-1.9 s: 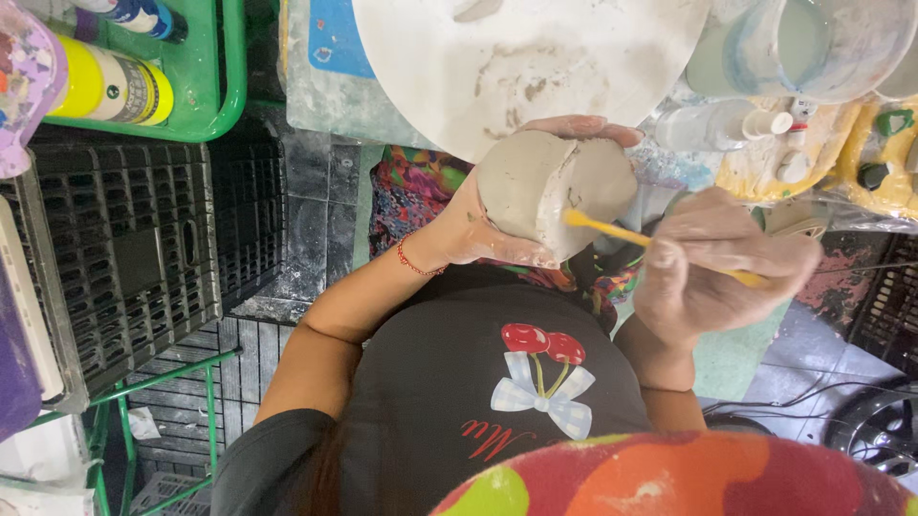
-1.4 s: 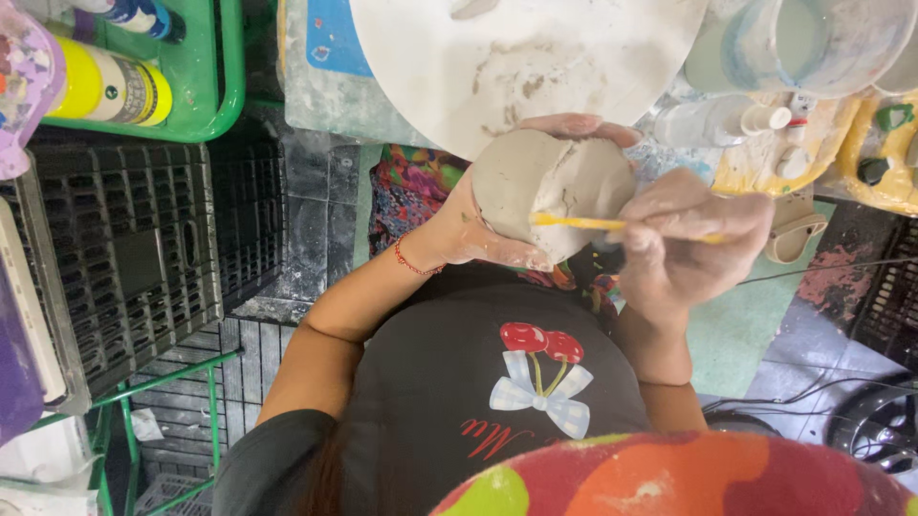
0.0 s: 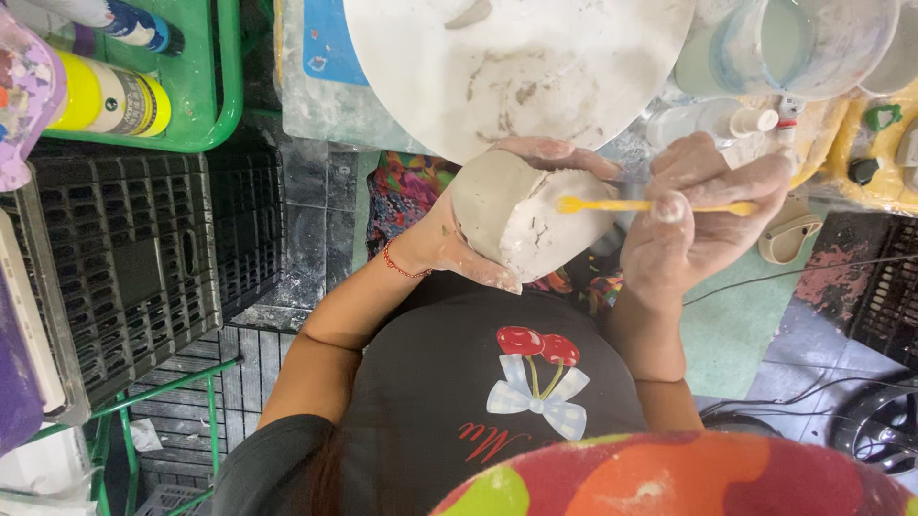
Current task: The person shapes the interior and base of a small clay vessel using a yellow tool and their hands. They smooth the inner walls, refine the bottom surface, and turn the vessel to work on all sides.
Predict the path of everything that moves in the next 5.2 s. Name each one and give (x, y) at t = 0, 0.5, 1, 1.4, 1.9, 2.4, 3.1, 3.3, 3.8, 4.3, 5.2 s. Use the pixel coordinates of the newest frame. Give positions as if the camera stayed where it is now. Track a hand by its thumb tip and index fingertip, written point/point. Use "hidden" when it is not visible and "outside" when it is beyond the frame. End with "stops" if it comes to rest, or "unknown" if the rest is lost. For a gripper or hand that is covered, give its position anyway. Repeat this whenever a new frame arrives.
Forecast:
small grey clay vessel: (534, 215) (532, 221) (537, 220) (538, 220) (539, 218) (538, 213) (536, 204) (535, 201) (536, 200) (537, 196) (543, 190)
yellow sculpting tool: (656, 206) (629, 230) (616, 264) (607, 259) (618, 278) (631, 235) (640, 223) (642, 214) (618, 223) (636, 219) (619, 228)
left hand: (513, 291)/(560, 160) (510, 298)/(559, 169) (511, 299)/(561, 167) (511, 299)/(557, 165) (512, 296)/(562, 157) (515, 292)/(562, 159) (513, 274)/(559, 146) (510, 269)/(558, 144) (511, 264)/(558, 138) (513, 262)/(558, 135) (501, 235)/(564, 119)
right hand: (660, 190)/(713, 185) (647, 242)/(691, 234) (630, 272)/(665, 276) (598, 266)/(612, 280) (626, 276)/(670, 282) (647, 226)/(698, 229) (642, 209)/(693, 214) (638, 208)/(685, 214) (639, 211)/(686, 204) (647, 202)/(699, 204) (643, 216)/(689, 216)

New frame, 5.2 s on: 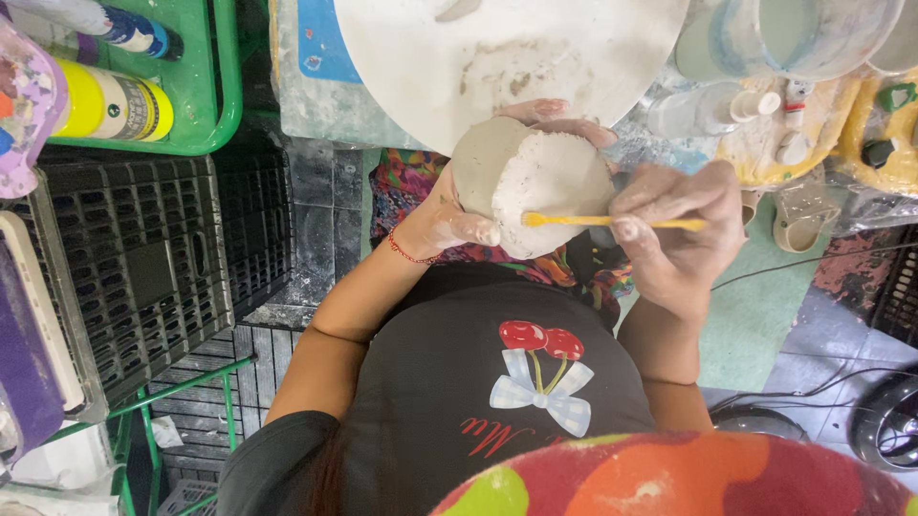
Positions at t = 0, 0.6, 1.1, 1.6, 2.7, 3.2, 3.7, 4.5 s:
small grey clay vessel: (532, 185) (531, 180) (535, 183) (532, 175) (534, 160) (530, 160) (532, 164) (536, 168)
yellow sculpting tool: (612, 221) (612, 248) (633, 229) (633, 217) (632, 229) (635, 230) (680, 224) (701, 205)
left hand: (490, 231)/(552, 112) (488, 209)/(556, 106) (491, 208)/(564, 106) (476, 190)/(557, 98) (469, 149)/(552, 79) (459, 152)/(550, 83) (466, 151)/(553, 90) (465, 150)/(554, 95)
right hand: (636, 208)/(684, 207) (628, 226)/(679, 222) (626, 211)/(679, 218) (619, 207)/(666, 214) (636, 223)/(689, 221) (660, 216)/(715, 211) (678, 213)/(736, 208) (700, 198)/(755, 192)

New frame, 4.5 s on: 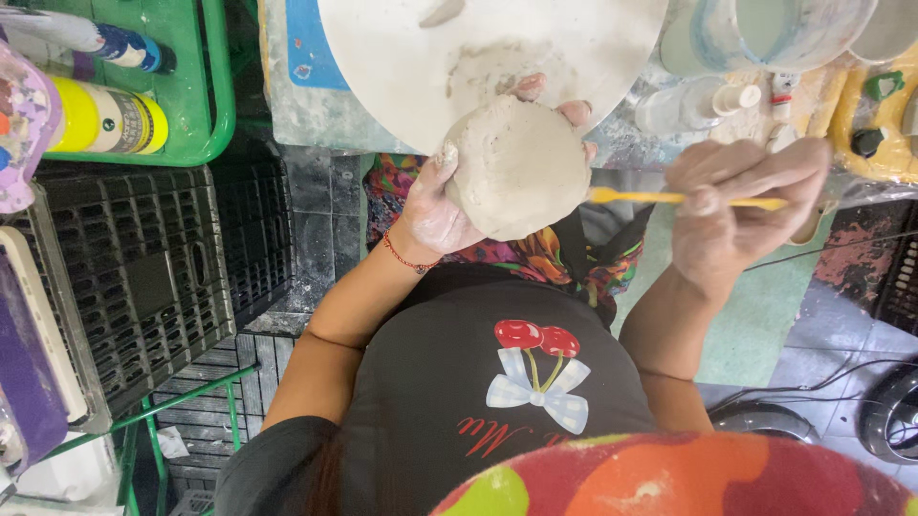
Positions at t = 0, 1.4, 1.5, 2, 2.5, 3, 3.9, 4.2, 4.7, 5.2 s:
small grey clay vessel: (516, 166) (444, 89) (436, 90) (437, 83) (478, 120) (485, 123) (488, 123) (446, 100) (421, 68) (420, 70)
yellow sculpting tool: (686, 199) (554, 145) (559, 134) (587, 108) (534, 169) (533, 192) (522, 189) (583, 181) (557, 111) (583, 108)
left hand: (444, 151)/(534, 93) (443, 143)/(463, 10) (419, 139)/(447, 6) (401, 117)/(447, 3) (422, 135)/(491, 58) (438, 144)/(492, 66) (442, 141)/(477, 66) (376, 108)/(429, 44) (336, 72)/(393, 23) (337, 72)/(397, 27)
right hand: (685, 192)/(741, 184) (557, 158)/(569, 153) (562, 149)/(572, 141) (592, 121)/(604, 118) (550, 170)/(566, 173) (547, 193)/(566, 194) (529, 201)/(548, 202) (590, 190)/(600, 193) (563, 131)/(571, 119) (593, 127)/(598, 128)

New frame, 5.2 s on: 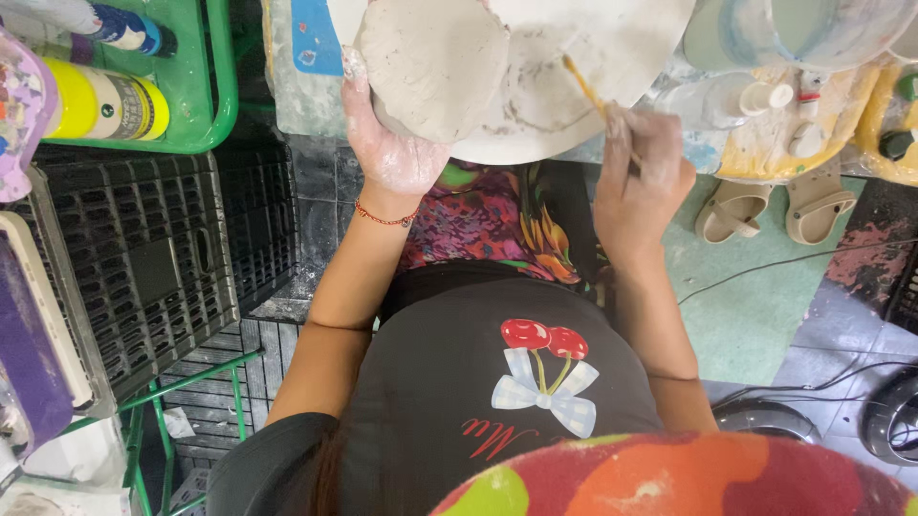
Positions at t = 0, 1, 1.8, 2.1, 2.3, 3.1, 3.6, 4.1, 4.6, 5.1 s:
small grey clay vessel: (432, 64) (436, 66) (436, 72) (440, 72) (438, 71) (445, 76) (455, 78) (458, 80) (466, 86) (469, 88)
yellow sculpting tool: (600, 107) (587, 99) (572, 138) (541, 168) (571, 151) (529, 176) (545, 172) (578, 164) (566, 162) (547, 180)
left hand: (346, 65)/(409, 18) (349, 67)/(411, 21) (350, 69)/(410, 26) (352, 70)/(411, 27) (351, 71)/(411, 28) (361, 75)/(419, 35) (373, 77)/(428, 38) (374, 83)/(429, 42) (381, 87)/(433, 47) (388, 89)/(441, 47)
right hand: (610, 128)/(615, 129) (590, 121)/(597, 115) (573, 151)/(583, 149) (556, 169)/(565, 166) (578, 161)/(586, 161) (537, 178)/(547, 174) (560, 178)/(569, 179) (587, 173)/(593, 175) (577, 169)/(584, 169) (565, 172)/(572, 174)

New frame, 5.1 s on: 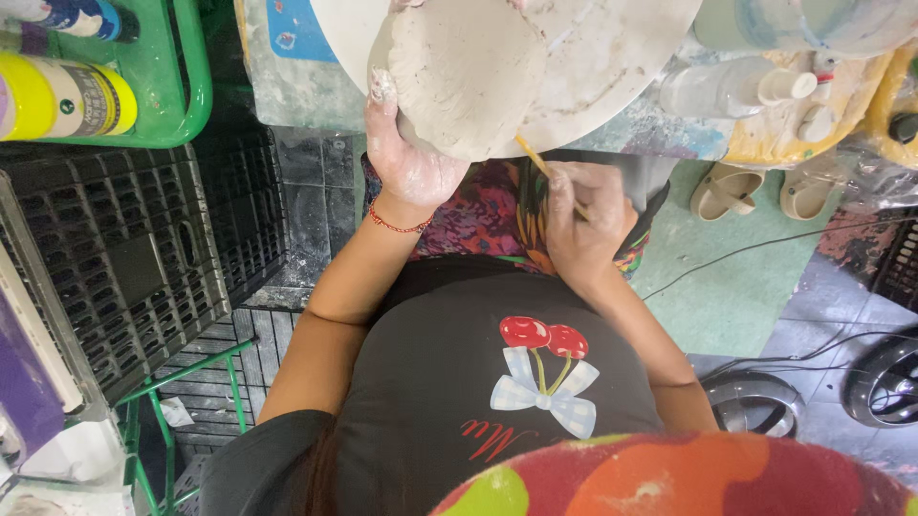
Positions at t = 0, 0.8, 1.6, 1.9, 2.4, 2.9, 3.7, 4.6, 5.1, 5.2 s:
small grey clay vessel: (465, 77) (468, 89) (498, 99) (501, 106) (509, 114) (512, 116) (567, 174) (503, 149) (509, 153) (510, 153)
yellow sculpting tool: (549, 175) (595, 175) (499, 170) (524, 195) (547, 200) (535, 204) outside stops
left hand: (376, 81)/(433, 30) (395, 94)/(458, 36) (443, 112)/(470, 51) (448, 119)/(473, 56) (461, 133)/(490, 61) (462, 129)/(490, 55) (595, 223)/(669, 191) (362, 132)/(519, 86) (383, 71)/(549, 121) (383, 64)/(549, 126)
right hand: (568, 166)/(575, 167) (619, 186)/(613, 184) (509, 182)/(526, 187) (536, 200)/(558, 211) (552, 208)/(565, 217) (542, 211)/(557, 225) (721, 132)/(566, 71) (504, 182)/(544, 106) (490, 158)/(542, 73) (491, 157)/(520, 91)

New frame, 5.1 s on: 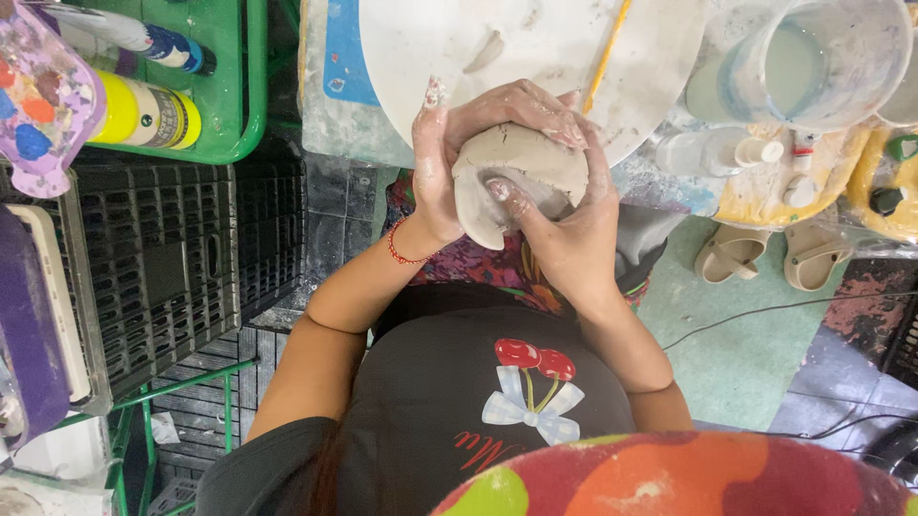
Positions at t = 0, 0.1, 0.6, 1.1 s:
small grey clay vessel: (518, 181) (519, 181) (528, 175) (549, 163)
left hand: (427, 104)/(551, 156) (428, 99)/(551, 159) (449, 73)/(567, 144) (462, 202)/(525, 91)
right hand: (501, 187)/(549, 123) (503, 186)/(531, 136) (522, 177)/(543, 126) (546, 158)/(557, 138)

